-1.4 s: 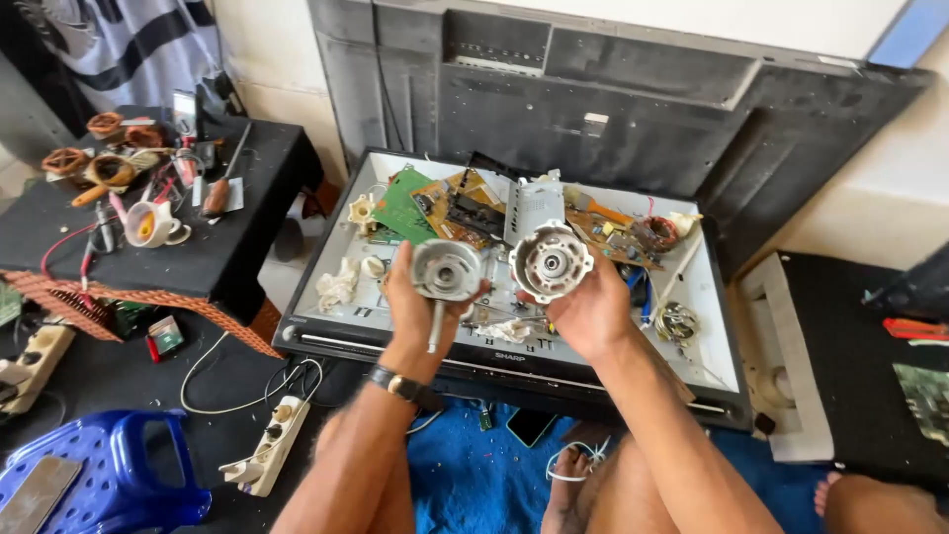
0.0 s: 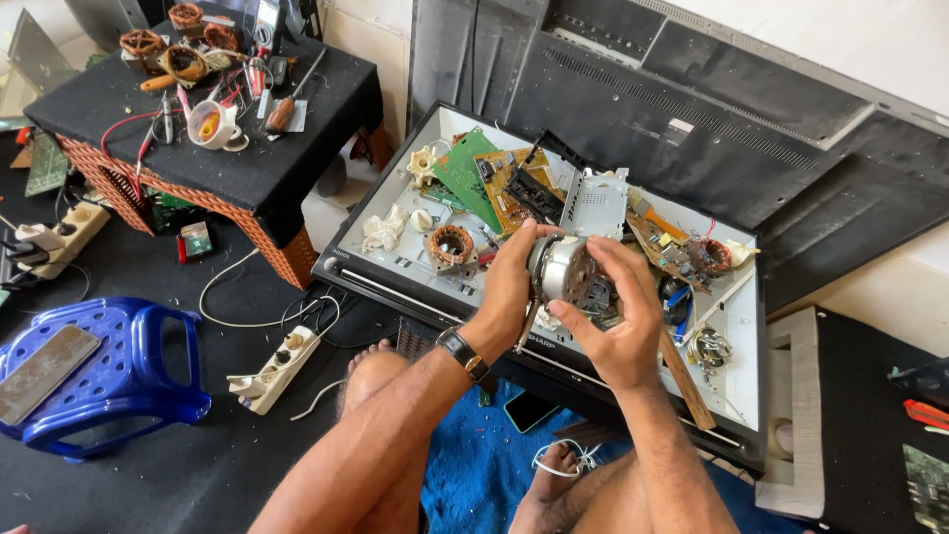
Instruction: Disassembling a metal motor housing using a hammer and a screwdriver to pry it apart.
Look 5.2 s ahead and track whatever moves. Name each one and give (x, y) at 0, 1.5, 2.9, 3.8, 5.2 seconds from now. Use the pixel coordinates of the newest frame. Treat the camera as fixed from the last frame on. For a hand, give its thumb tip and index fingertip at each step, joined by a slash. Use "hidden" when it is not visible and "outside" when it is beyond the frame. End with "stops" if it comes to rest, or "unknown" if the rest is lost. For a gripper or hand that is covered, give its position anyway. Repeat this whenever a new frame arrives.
metal motor housing half with protruding rod: (540, 267) (541, 286) (539, 290) hidden hidden
vented round metal motor cover: (565, 270) (567, 288) (562, 289) stops
left hand: (530, 219)/(565, 233) (559, 231)/(561, 252) (545, 222)/(570, 255) (571, 232)/(568, 250) (579, 237)/(577, 254)
right hand: (552, 302)/(589, 245) (555, 322)/(583, 255) (564, 328)/(571, 265) (560, 332)/(562, 272) (565, 333)/(570, 275)

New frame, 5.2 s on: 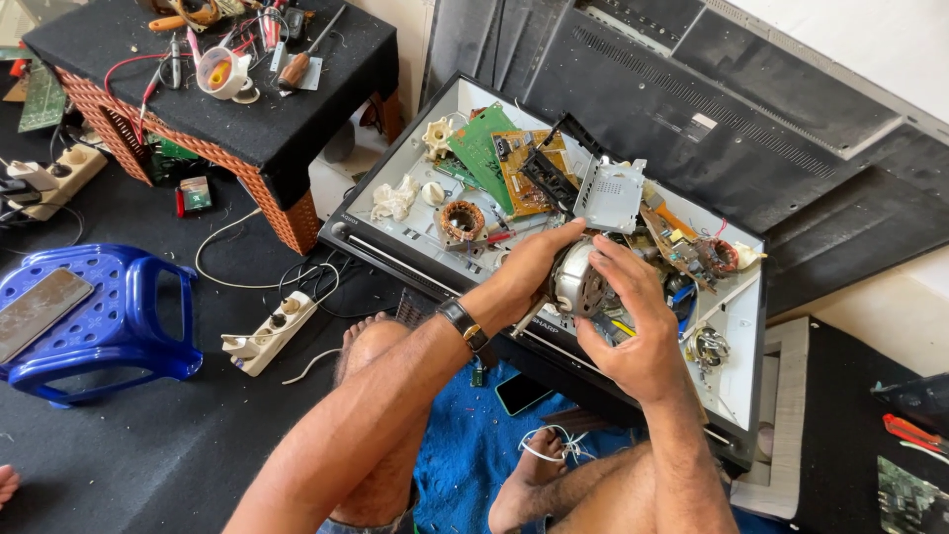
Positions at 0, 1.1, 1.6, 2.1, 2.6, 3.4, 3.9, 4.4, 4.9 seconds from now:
metal motor housing half with protruding rod: hidden (561, 278) hidden hidden hidden hidden hidden (543, 267) (541, 259)
vented round metal motor cover: (580, 279) (574, 281) (577, 281) (576, 283) (574, 282) (574, 280) (575, 281) (570, 262) (566, 236)
left hand: (601, 218)/(594, 237) (595, 225)/(594, 236) (606, 225)/(603, 232) (617, 224)/(609, 228) (609, 222)/(600, 228) (610, 218)/(598, 227) (604, 243)/(606, 245) (568, 214)/(574, 234) (560, 191)/(569, 211)
right hand: (576, 316)/(590, 256) (572, 316)/(583, 257) (570, 313)/(584, 262) (566, 312)/(574, 272) (571, 314)/(577, 269) (572, 313)/(580, 266) (570, 316)/(578, 270) (574, 304)/(594, 244) (589, 276)/(559, 286)

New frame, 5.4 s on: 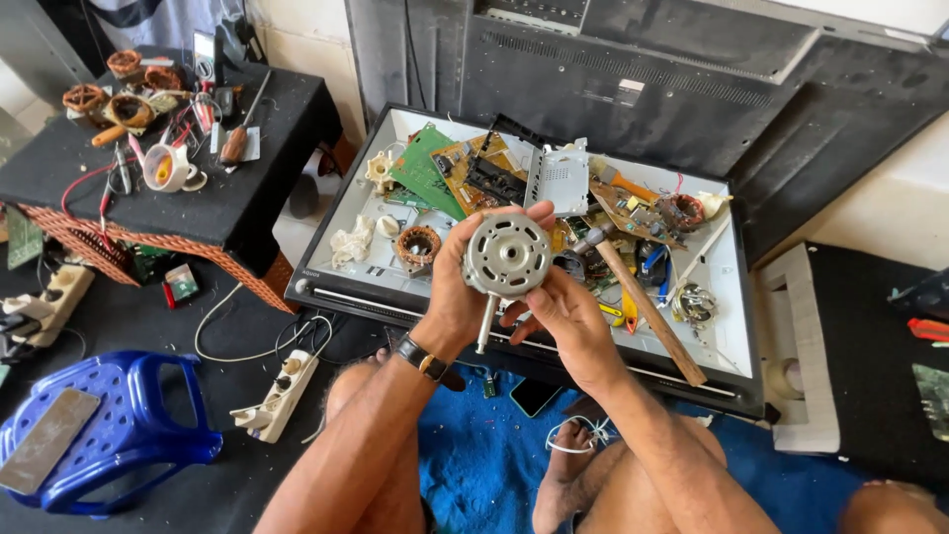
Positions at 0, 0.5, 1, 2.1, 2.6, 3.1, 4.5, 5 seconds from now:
metal motor housing half with protruding rod: (489, 285) (517, 286) (549, 259) (546, 262) (538, 265) (542, 267) (536, 272) (553, 262)
vented round metal motor cover: (509, 254) (521, 250) (519, 250) (515, 259) (504, 266) (509, 270) (406, 303) (389, 298)
left hand: (471, 217)/(512, 208) (468, 217)/(509, 214) (486, 210)/(525, 201) (491, 223)/(513, 209) (505, 232)/(520, 215) (522, 241)/(532, 220) (442, 285)/(399, 253) (439, 271)/(409, 244)
right hand: (532, 289)/(516, 269) (548, 283)/(538, 265) (546, 283)/(545, 259) (550, 284)/(557, 266) (525, 299)/(544, 234) (527, 301)/(546, 238) (571, 252)/(545, 254) (596, 246)/(569, 246)

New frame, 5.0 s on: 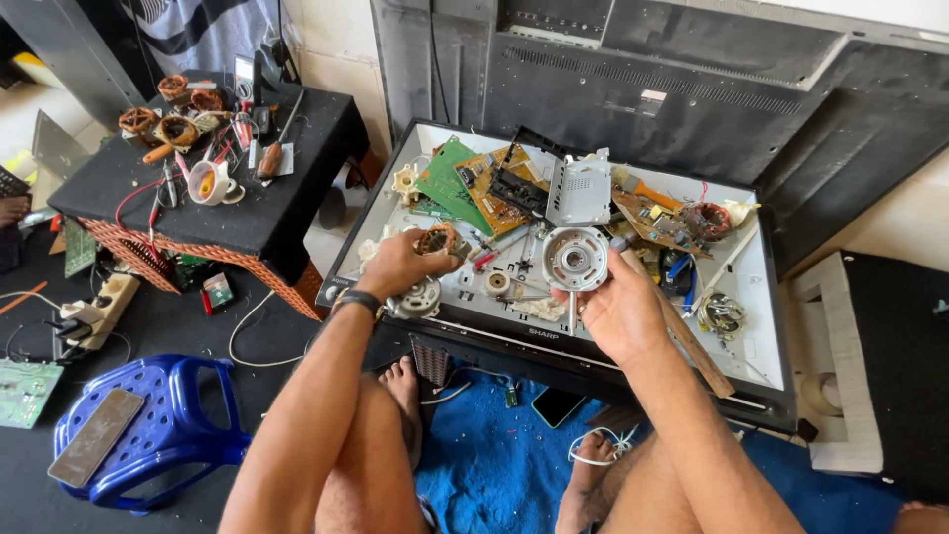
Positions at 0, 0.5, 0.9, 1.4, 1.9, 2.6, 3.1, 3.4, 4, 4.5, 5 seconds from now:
metal motor housing half with protruding rod: (575, 258) (550, 241) (561, 242) (571, 247) (569, 244) (565, 253) (573, 280) (574, 268) (564, 274) (564, 290) (539, 288)
vented round metal motor cover: (415, 298) (476, 303) (498, 308) (501, 312) (504, 318) (499, 321) (494, 309) (488, 316) (504, 343) (506, 358) (507, 365)
copper-wound stator: (436, 245) (509, 225) (528, 237) (533, 242) (534, 250) (534, 253) (567, 253) (600, 264) (600, 281) (603, 298) (569, 303)
left hand: (462, 270)/(434, 246) (511, 258)/(487, 207) (550, 274)/(521, 212) (552, 282)/(523, 210) (553, 290)/(527, 219) (552, 295)/(528, 216) (527, 235)/(514, 206) (512, 233)/(520, 234) (563, 297)/(556, 237) (573, 331)/(574, 245) (556, 299)/(540, 282)
right hand: (619, 241)/(591, 242) (593, 229)/(562, 224) (601, 237)/(567, 225) (599, 238)/(568, 221) (551, 260)/(566, 227) (587, 249)/(571, 229) (608, 239)/(580, 239) (640, 218)/(592, 234) (642, 233)/(587, 246) (642, 246)/(573, 246) (593, 254)/(554, 273)

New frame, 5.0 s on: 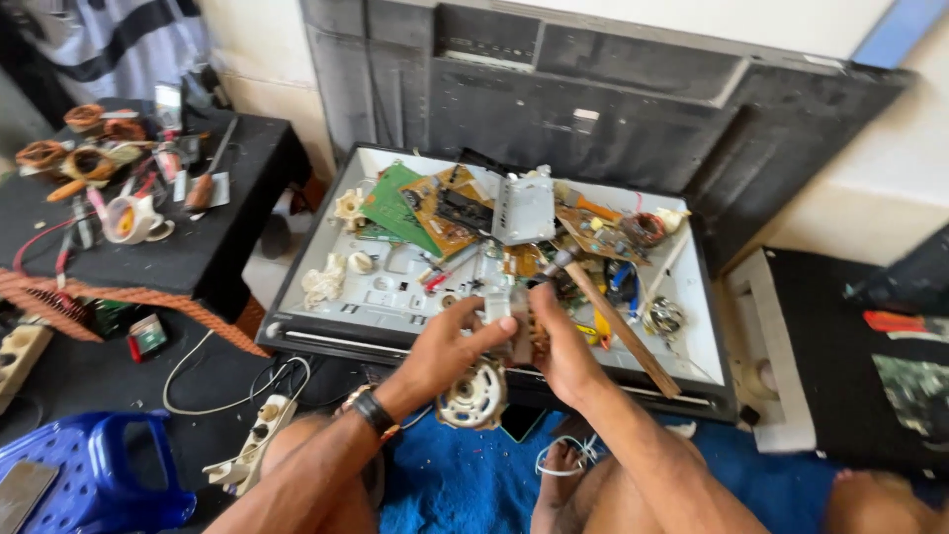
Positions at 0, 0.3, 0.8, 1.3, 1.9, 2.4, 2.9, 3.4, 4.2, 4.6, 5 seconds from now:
metal motor housing half with protruding rod: (498, 314) (483, 312) (373, 254) (368, 255) (374, 258) (364, 256) (368, 260) (398, 257) (432, 263) (409, 270) (403, 276)
vented round metal motor cover: (473, 395) (450, 392) (374, 342) (364, 339) (368, 344) (365, 340) (366, 347) (398, 352) (463, 365) stops
copper-wound stator: (528, 329) (523, 320) (518, 309) (423, 276) hidden hidden hidden hidden (366, 294) stops
copper stator with red and white wires: (644, 228) (644, 228) (644, 228) (644, 228) (644, 228) (644, 228) (644, 228) (635, 226) (516, 190) (356, 294) (363, 288)
left hand: (515, 325)/(499, 308) (500, 326)/(487, 317) (321, 232)/(381, 273) (307, 236)/(386, 278) (310, 237)/(397, 277) (296, 237)/(389, 275) (305, 241)/(396, 278) (339, 255)/(426, 263) (371, 264)/(449, 251) (367, 262)/(451, 263) (370, 256)/(437, 254)
right hand: (547, 279)/(512, 299) (497, 323)/(505, 309) (486, 335)/(523, 286) (409, 298)/(424, 245) (388, 294)/(395, 269) (378, 291)/(386, 271) (650, 183)/(660, 176) (650, 222)/(662, 225) (605, 149)/(609, 130) (457, 248)/(459, 239) (451, 245)/(452, 237)

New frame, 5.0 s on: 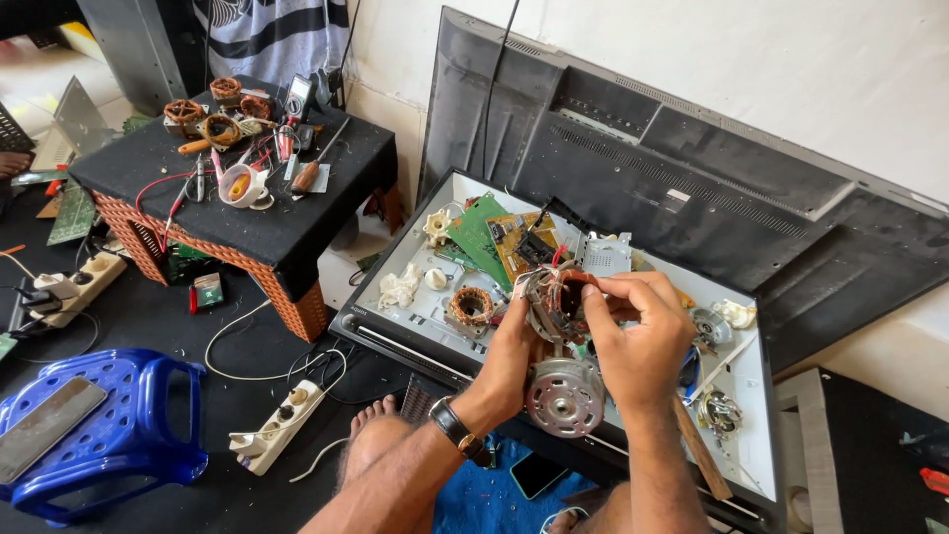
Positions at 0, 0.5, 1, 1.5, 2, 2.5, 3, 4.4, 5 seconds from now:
metal motor housing half with protruding rod: (529, 301) (528, 298) (532, 315) (546, 306) (549, 309) (545, 319) (541, 323) stops
vented round metal motor cover: (565, 398) (552, 387) (539, 404) (528, 406) (531, 407) (525, 413) (518, 415) (525, 413) (526, 413)
copper stator with red and white wires: (564, 301) (559, 301) (567, 318) (572, 332) (576, 329) (565, 339) (560, 343) (568, 334) (569, 335)
left hand: (519, 276)/(554, 291) (513, 269)/(543, 274) (526, 286)/(560, 308) (553, 287)/(566, 309) (545, 286)/(561, 315) (528, 294)/(543, 348) (524, 292)/(555, 344) (530, 298)/(569, 333) (538, 296)/(566, 320)
right hand: (593, 286)/(597, 280) (536, 340)/(582, 278) (560, 353)/(584, 284) (551, 364)/(574, 288) (573, 364)/(586, 290) (571, 371)/(555, 301) (570, 373)/(545, 323) (561, 371)/(575, 289) (562, 371)/(578, 288)

